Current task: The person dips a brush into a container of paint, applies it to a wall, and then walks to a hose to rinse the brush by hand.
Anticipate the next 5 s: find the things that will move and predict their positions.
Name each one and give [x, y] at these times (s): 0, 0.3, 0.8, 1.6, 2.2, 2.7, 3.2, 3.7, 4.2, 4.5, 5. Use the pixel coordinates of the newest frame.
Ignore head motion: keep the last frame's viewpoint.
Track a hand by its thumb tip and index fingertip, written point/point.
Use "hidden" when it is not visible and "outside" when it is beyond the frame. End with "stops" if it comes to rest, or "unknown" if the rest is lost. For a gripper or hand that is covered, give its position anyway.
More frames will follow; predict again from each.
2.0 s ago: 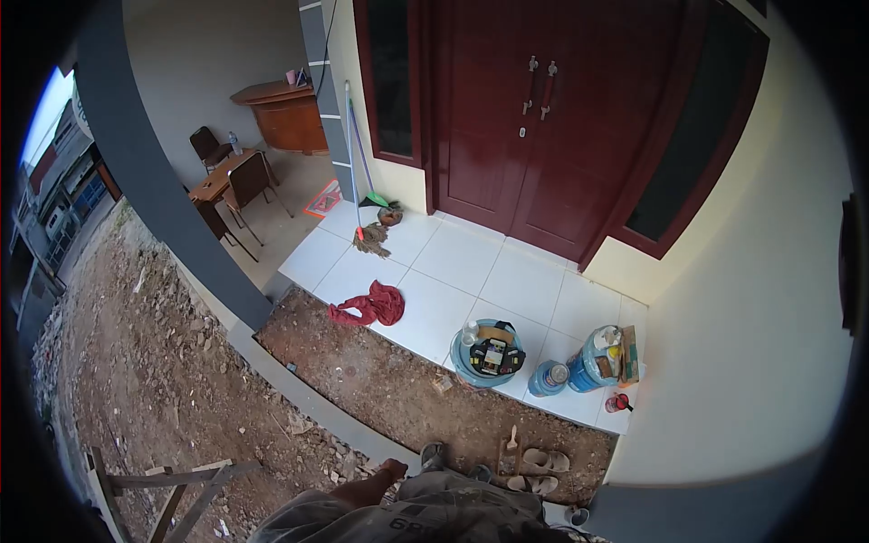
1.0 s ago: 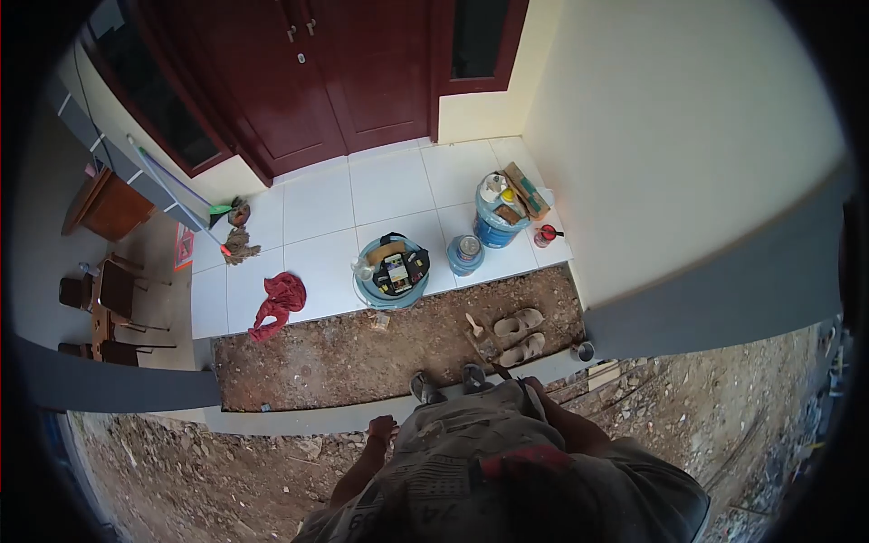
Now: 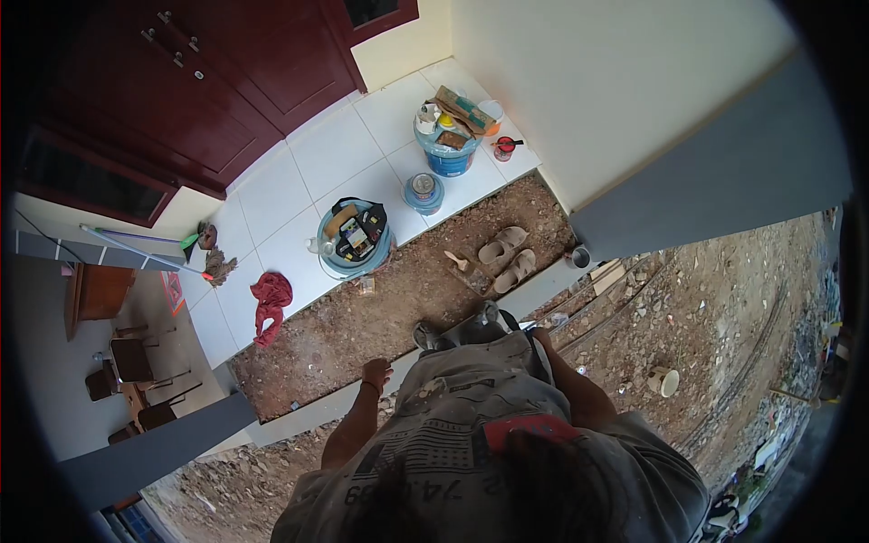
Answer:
folded brown cardboard box: [463, 110] [463, 110] [463, 110] [463, 110] [463, 110] [461, 103] [456, 74] [332, 182] [333, 203] [342, 188] [342, 188]
left hand: [390, 362]/[391, 362] [408, 338]/[407, 339] [404, 273]/[401, 275] [383, 186]/[377, 188] [408, 183]/[398, 190] [419, 173]/[407, 181] [411, 161]/[396, 168] [344, 187]/[332, 200] [343, 214]/[323, 225] [361, 204]/[333, 212] [392, 153]/[386, 164]
right hand: [515, 331]/[525, 335] [530, 324]/[538, 334] [532, 287]/[534, 291] [448, 130]/[467, 112] [461, 114]/[475, 92] [473, 105]/[477, 104] [462, 83]/[463, 79] [371, 176]/[367, 168] [419, 160]/[425, 160] [428, 138]/[435, 137] [419, 112]/[420, 104]

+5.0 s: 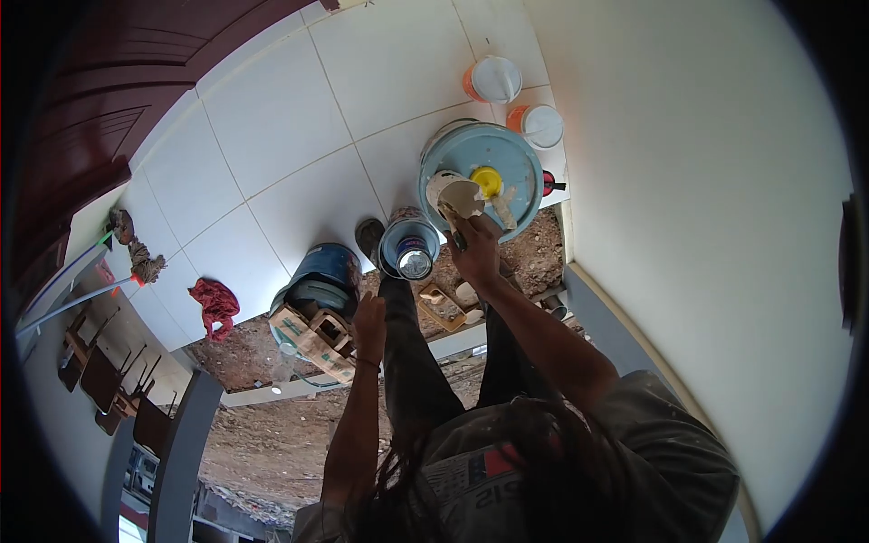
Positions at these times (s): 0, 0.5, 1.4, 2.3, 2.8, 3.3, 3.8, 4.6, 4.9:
small green and white paint container: [455, 197] [453, 199] [452, 203] [432, 435] [464, 426] [501, 467] [525, 461] [534, 422] [524, 403]
wide paintbrush with green-tipped handle: [452, 221] [475, 208] [468, 213] outside [583, 520] [591, 542] [584, 524] [620, 484] [615, 429]
left hand: [383, 298]/[369, 289] [426, 191]/[454, 205] [437, 182]/[458, 185] [351, 459]/[467, 418] [403, 450]/[505, 419] [485, 506]/[566, 470] [524, 501]/[579, 459] [524, 434]/[583, 410] [494, 401]/[572, 391]
right hand: [448, 233]/[454, 209] [481, 206]/[487, 200] [473, 211]/[481, 203] outside outside outside outside [673, 528]/[650, 523] [691, 456]/[663, 440]

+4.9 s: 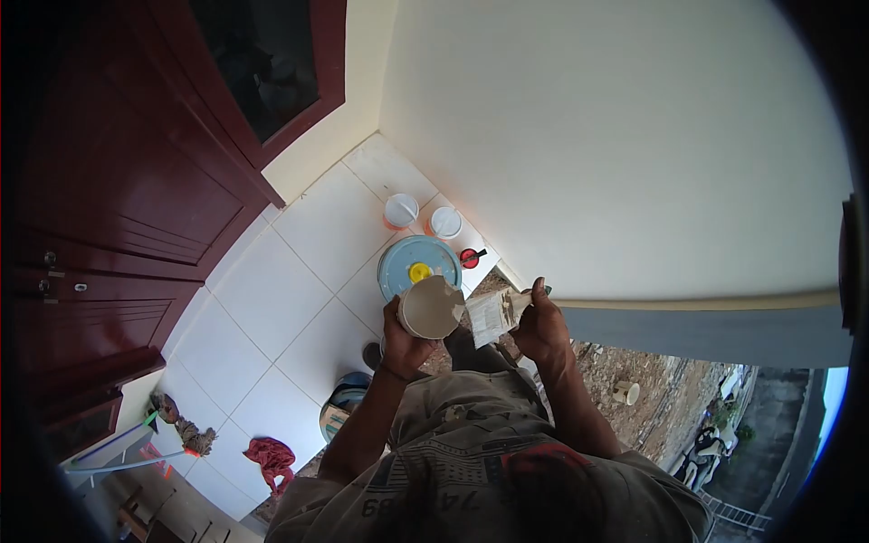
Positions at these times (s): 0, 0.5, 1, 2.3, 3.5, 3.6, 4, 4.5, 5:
small green and white paint container: [430, 308] [363, 305] [350, 302] [348, 298] [354, 294] [354, 294] [351, 296] [353, 292] [385, 288]
wide paintbrush with green-tipped handle: [508, 310] [493, 219] [476, 209] [481, 205] [511, 281] [508, 271] [506, 264] [522, 305] [522, 308]
left hand: [397, 291]/[430, 282] [349, 298]/[362, 279] [347, 299]/[349, 283] [346, 297]/[348, 281] [352, 295]/[355, 280] [352, 294]/[355, 279] [348, 296]/[352, 280] [351, 292]/[357, 275] [382, 288]/[389, 271]
right hand: [538, 277]/[514, 284] [506, 214]/[506, 211] [475, 209]/[476, 206] [481, 204]/[482, 201] [511, 278]/[511, 277] [508, 270]/[508, 269] [507, 272]/[504, 269] [523, 309]/[523, 303] [532, 316]/[528, 315]

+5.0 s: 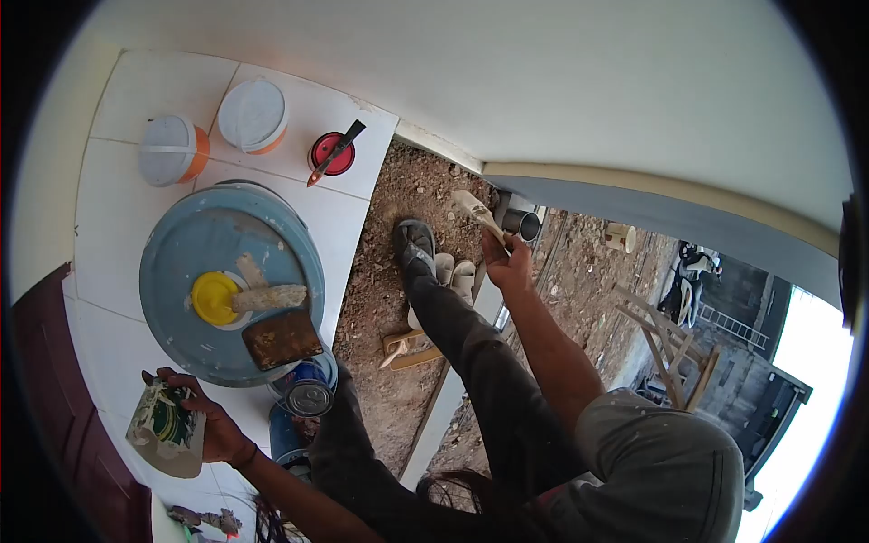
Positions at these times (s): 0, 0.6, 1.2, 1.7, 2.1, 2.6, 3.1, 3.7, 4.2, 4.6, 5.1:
small green and white paint container: [168, 428] [468, 341] [471, 330] [465, 346] [464, 329] [496, 314] [473, 337] [393, 368] [394, 383] [390, 387] [388, 373]
wide paintbrush with green-tipped handle: [481, 216] [490, 187] [605, 170] [689, 186] [546, 168] [496, 172] [643, 154] [498, 130] [482, 151] [646, 147] [451, 148]
left hand: [163, 435]/[149, 372] [454, 324]/[468, 270] [466, 320]/[463, 263] [458, 330]/[462, 276] [460, 310]/[456, 269] [492, 296]/[485, 264] [467, 309]/[469, 271] [387, 341]/[392, 295] [386, 358]/[392, 311] [380, 360]/[388, 311] [378, 349]/[385, 303]
right hand: [508, 230]/[497, 226] [491, 200]/[485, 197] [605, 188]/[598, 180] [683, 208]/[680, 194] [544, 186]/[539, 180] [496, 186]/[491, 185] [643, 181]/[633, 170] [491, 151]/[486, 148] [479, 162]/[474, 162] [640, 176]/[634, 164] [447, 163]/[440, 164]

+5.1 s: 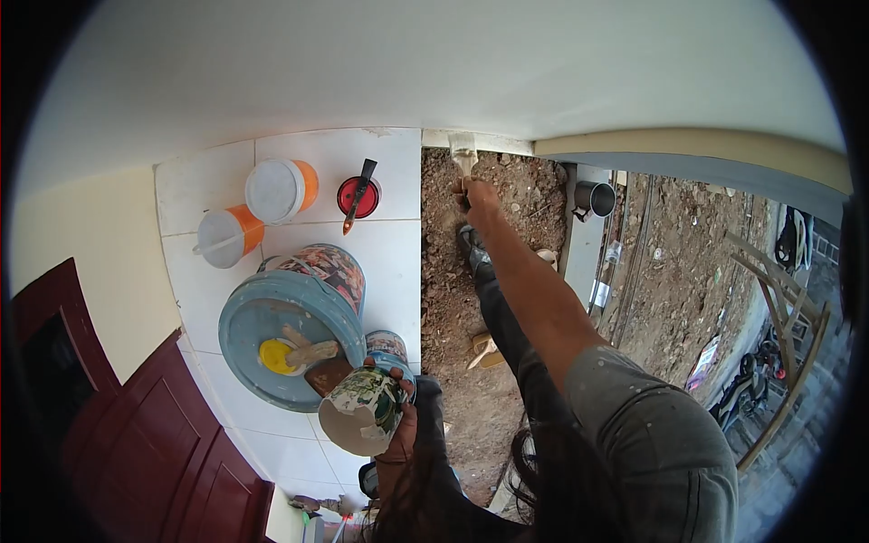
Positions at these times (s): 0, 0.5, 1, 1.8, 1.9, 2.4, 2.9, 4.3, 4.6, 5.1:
small green and white paint container: [363, 410] [350, 531] outside hidden hidden hidden hidden hidden hidden outside
wide paintbrush with green-tipped handle: [464, 157] [753, 80] hidden hidden hidden hidden hidden hidden hidden hidden
left hand: [357, 394]/[366, 359] [319, 530]/[363, 493] outside unknown
right hand: [466, 175]/[458, 178] [761, 153]/[736, 160] unknown

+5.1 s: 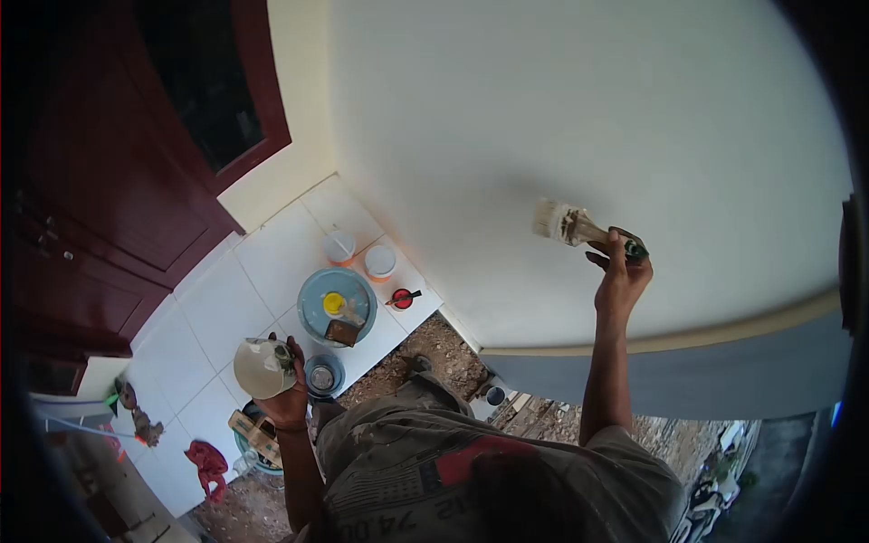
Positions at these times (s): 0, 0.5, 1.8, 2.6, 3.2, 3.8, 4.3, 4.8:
small green and white paint container: [265, 368] [284, 353] [278, 361] [312, 333] [318, 316] stops
wide paintbrush with green-tipped handle: [577, 228] [515, 279] [518, 320] [441, 352] [410, 338] [407, 316] [429, 346] [527, 485]
left hand: [251, 363]/[273, 333] [270, 350]/[297, 321] [258, 360]/[284, 334] [289, 328]/[307, 318] [302, 309]/[323, 308] [310, 324]/[327, 326] [294, 403]/[309, 406] [404, 383]/[402, 389]
right hand: [617, 229]/[613, 226] [544, 280]/[541, 277] [515, 321]/[513, 316] [443, 355]/[443, 350] [414, 338]/[418, 334] [413, 314]/[416, 312] [459, 341]/[452, 345] [535, 500]/[531, 497]

